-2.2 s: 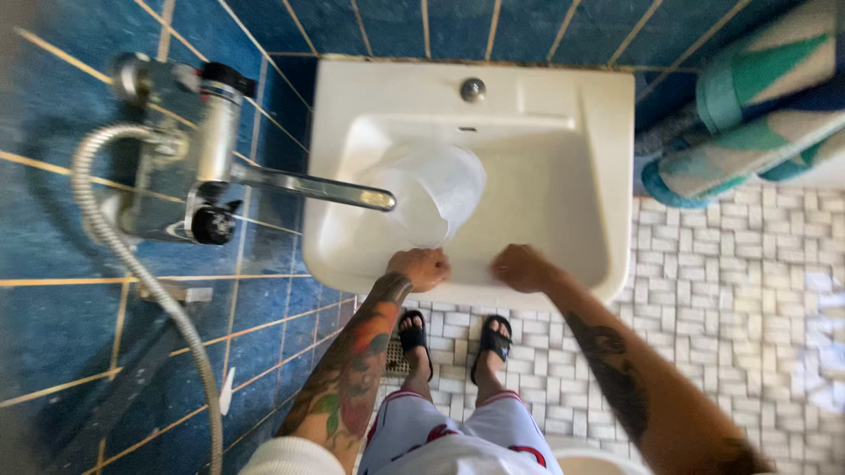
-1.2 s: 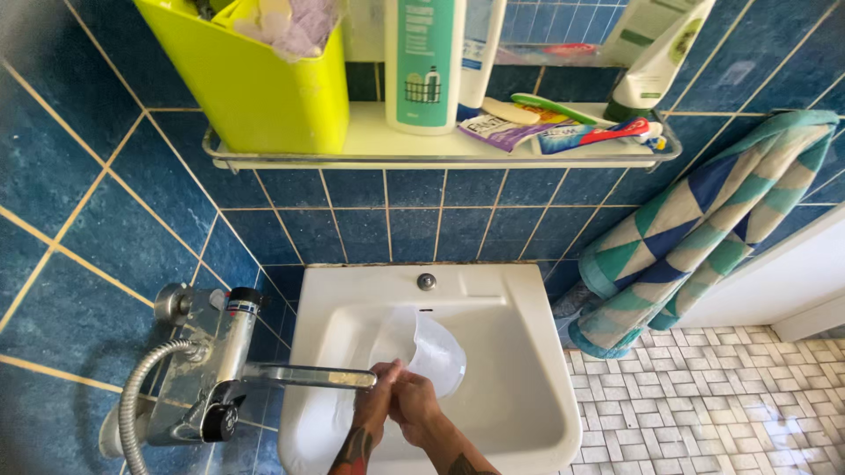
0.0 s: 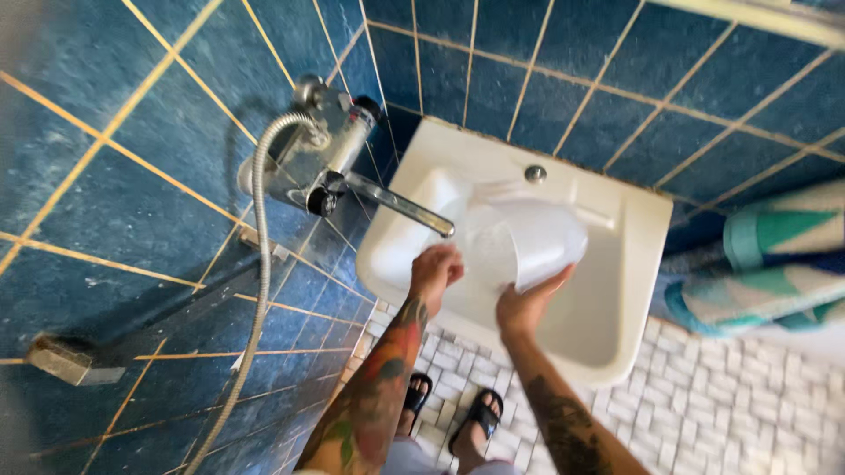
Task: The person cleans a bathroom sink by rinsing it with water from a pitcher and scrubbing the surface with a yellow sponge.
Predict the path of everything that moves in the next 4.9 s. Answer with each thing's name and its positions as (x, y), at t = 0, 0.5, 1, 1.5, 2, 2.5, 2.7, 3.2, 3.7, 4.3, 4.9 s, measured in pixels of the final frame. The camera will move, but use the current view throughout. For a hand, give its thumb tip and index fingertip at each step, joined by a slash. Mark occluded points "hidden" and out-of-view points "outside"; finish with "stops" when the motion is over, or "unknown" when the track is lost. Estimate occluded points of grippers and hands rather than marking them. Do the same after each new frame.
translucent plastic pitcher: (526, 244) (624, 271) (621, 278) (467, 225) (477, 211) (691, 318) outside outside outside outside outside
black faucet knob: (322, 202) (322, 202) (322, 202) (289, 193) (315, 195) (304, 192) hidden hidden hidden hidden hidden
left hand: (454, 252)/(454, 249) (506, 263)/(509, 266) (461, 255)/(460, 252) (278, 190)/(295, 186) (316, 205)/(346, 193) (534, 286)/(537, 279) (684, 367)/(679, 333) outside outside outside outside
right hand: (512, 284)/(574, 264) (611, 329)/(690, 308) (597, 328)/(671, 319) (478, 276)/(528, 245) (487, 261)/(544, 249) (608, 348)/(698, 362) (729, 470)/outside outside outside outside outside

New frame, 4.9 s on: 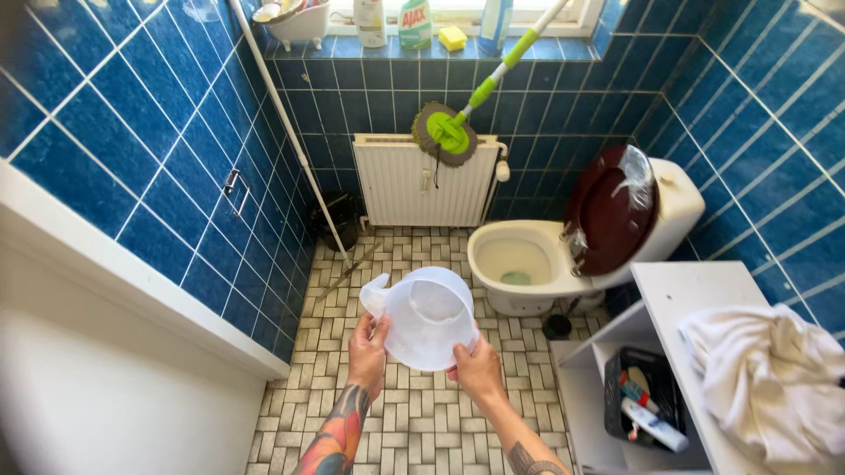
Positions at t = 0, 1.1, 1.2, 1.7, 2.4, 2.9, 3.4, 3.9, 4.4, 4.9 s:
translucent plastic pitcher: (426, 318) (380, 220) (392, 213) (395, 229) (397, 235) (379, 174) (379, 174) hidden hidden hidden
yellow sponge: (452, 38) (452, 38) (452, 38) (452, 38) (452, 38) (452, 38) (367, 97) (208, 286) outside outside
left hand: (388, 318)/(388, 308) (384, 239)/(381, 224) (387, 243)/(386, 228) (377, 250)/(380, 234) (391, 259)/(387, 245) (460, 166)/(462, 153) (394, 171)/(389, 168) (248, 332)/(239, 343) outside outside
right hand: (458, 342)/(460, 328) (424, 259)/(427, 255) (428, 258)/(430, 255) (424, 264)/(427, 257) (430, 254)/(436, 253) (474, 153)/(491, 136) (411, 182)/(422, 170) (257, 324)/(244, 310) outside outside

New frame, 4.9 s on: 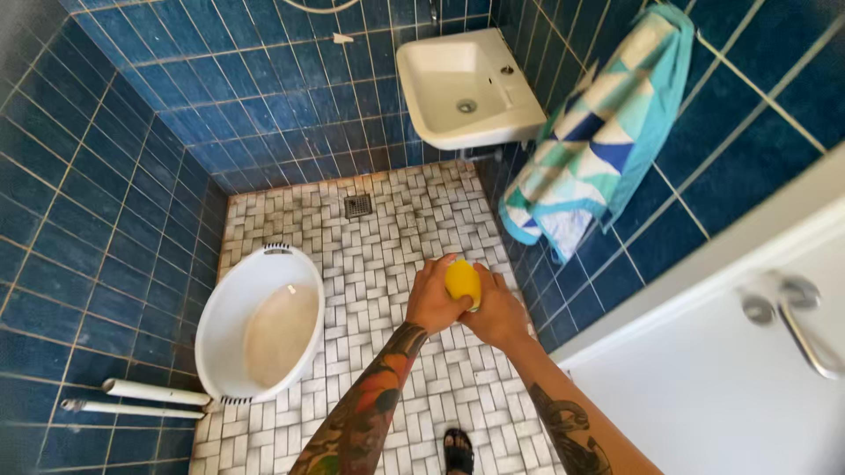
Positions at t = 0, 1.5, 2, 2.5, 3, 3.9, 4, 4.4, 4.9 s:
yellow sponge: (462, 281) (428, 24) (441, 35) (425, 34) (417, 15) (438, 31) (431, 25) (425, 18) (418, 11)
left hand: (469, 300)/(453, 254) (418, 32)/(425, 26) (424, 63)/(428, 63) (420, 41)/(422, 46) (428, 52)/(433, 57) (424, 62)/(436, 68) (424, 58)/(437, 62) stops
right hand: (455, 314)/(478, 262) (434, 67)/(448, 53) (445, 82)/(448, 81) (430, 84)/(431, 89) (423, 68)/(424, 74) (435, 79)/(445, 84) (426, 74)/(433, 79) (424, 72)/(425, 79) (418, 64)/(421, 72)

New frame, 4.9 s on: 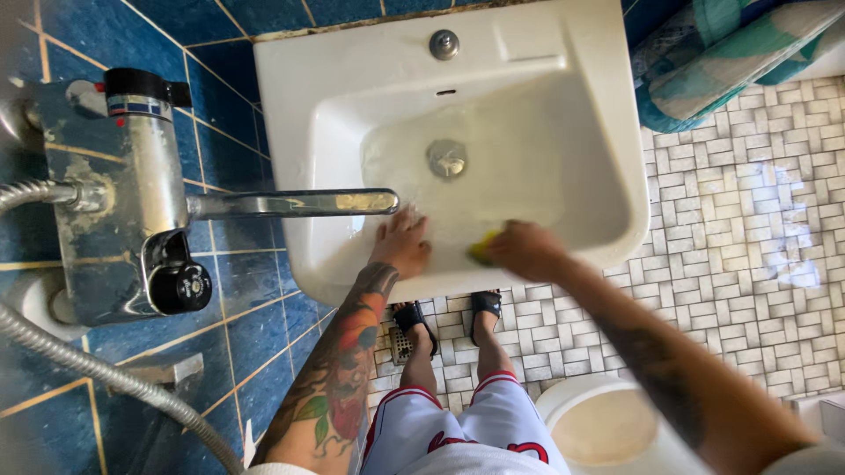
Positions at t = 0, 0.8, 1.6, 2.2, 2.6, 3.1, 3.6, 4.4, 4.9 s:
yellow sponge: (486, 249) (367, 266) (390, 258) (455, 244) (538, 232) (408, 228) (513, 217) (457, 209) (371, 269)
left hand: (422, 244)/(423, 218) (360, 195)/(369, 184) (402, 215)/(400, 207) (423, 263)/(422, 244) (420, 260)/(419, 245) (399, 241)/(393, 214) (420, 255)/(418, 237) (351, 194)/(361, 185) (380, 219)/(375, 202)
right hand: (495, 256)/(494, 252) (376, 275)/(374, 273) (397, 268)/(392, 262) (456, 252)/(462, 253) (550, 239)/(546, 241) (420, 234)/(425, 223) (518, 223)/(517, 215) (463, 219)/(466, 215) (383, 288)/(384, 267)

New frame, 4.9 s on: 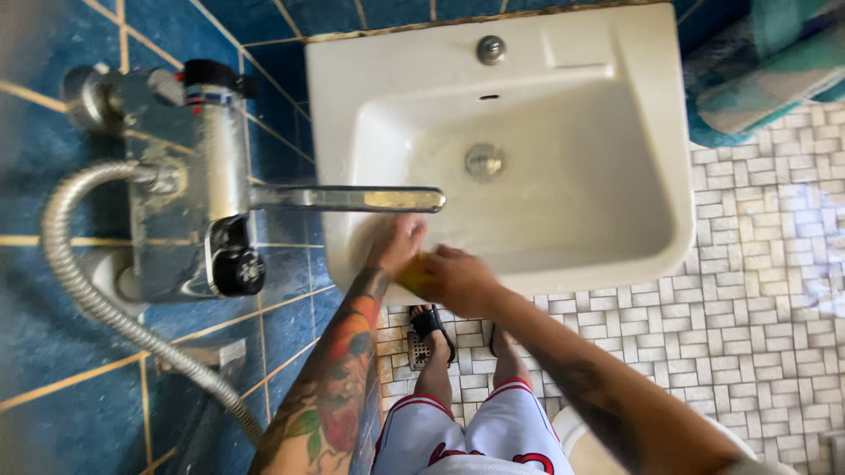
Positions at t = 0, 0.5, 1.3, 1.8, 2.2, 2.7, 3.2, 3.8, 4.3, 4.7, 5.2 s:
yellow sponge: (416, 274) (514, 220) (490, 209) (561, 210) (547, 194) (572, 175) (607, 161) (513, 135) (574, 57) (644, 12) (644, 36)
left hand: (423, 225)/(418, 208) (486, 255)/(487, 232) (484, 237)/(482, 199) (565, 219)/(552, 203) (546, 195)/(551, 179) (565, 180)/(574, 167) (604, 172)/(604, 153) (511, 152)/(515, 143) (576, 79)/(586, 59) (641, 35)/(652, 6) (636, 58)/(656, 36)
right hand: (428, 294)/(428, 273) (523, 236)/(530, 224) (496, 244)/(488, 234) (665, 191)/(663, 169) (674, 166)/(713, 128) (660, 183)/(651, 150) (669, 164)/(682, 121) (667, 168)/(687, 120) stops

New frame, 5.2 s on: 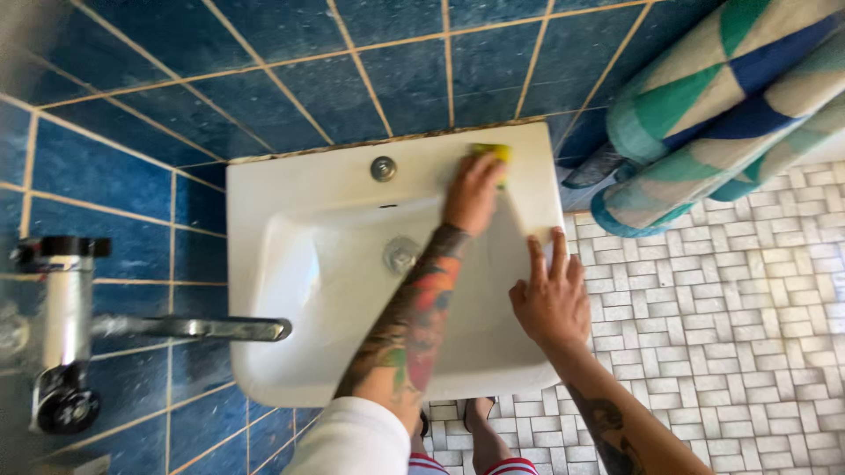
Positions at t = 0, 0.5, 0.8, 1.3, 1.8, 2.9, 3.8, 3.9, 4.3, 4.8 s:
yellow sponge: (491, 161) (326, 212) (342, 210) (384, 300) (424, 290) (341, 187) (302, 187) (305, 186) (258, 205) (297, 331)
left hand: (488, 179)/(502, 161) (329, 231)/(332, 212) (347, 238)/(348, 207) (379, 292)/(380, 289) (282, 347)/(284, 324) (263, 356)/(258, 347) (272, 357)/(264, 352) (272, 354)/(264, 350) (258, 354)/(245, 336) (263, 351)/(228, 322)
right hand: (519, 287)/(532, 237) (512, 303)/(514, 255) (447, 343)/(441, 316) (417, 300)/(428, 289) (420, 303)/(429, 288) (353, 203)/(344, 186) (312, 187)/(304, 177) (316, 189)/(305, 178) (272, 200)/(259, 186) (305, 334)/(293, 320)

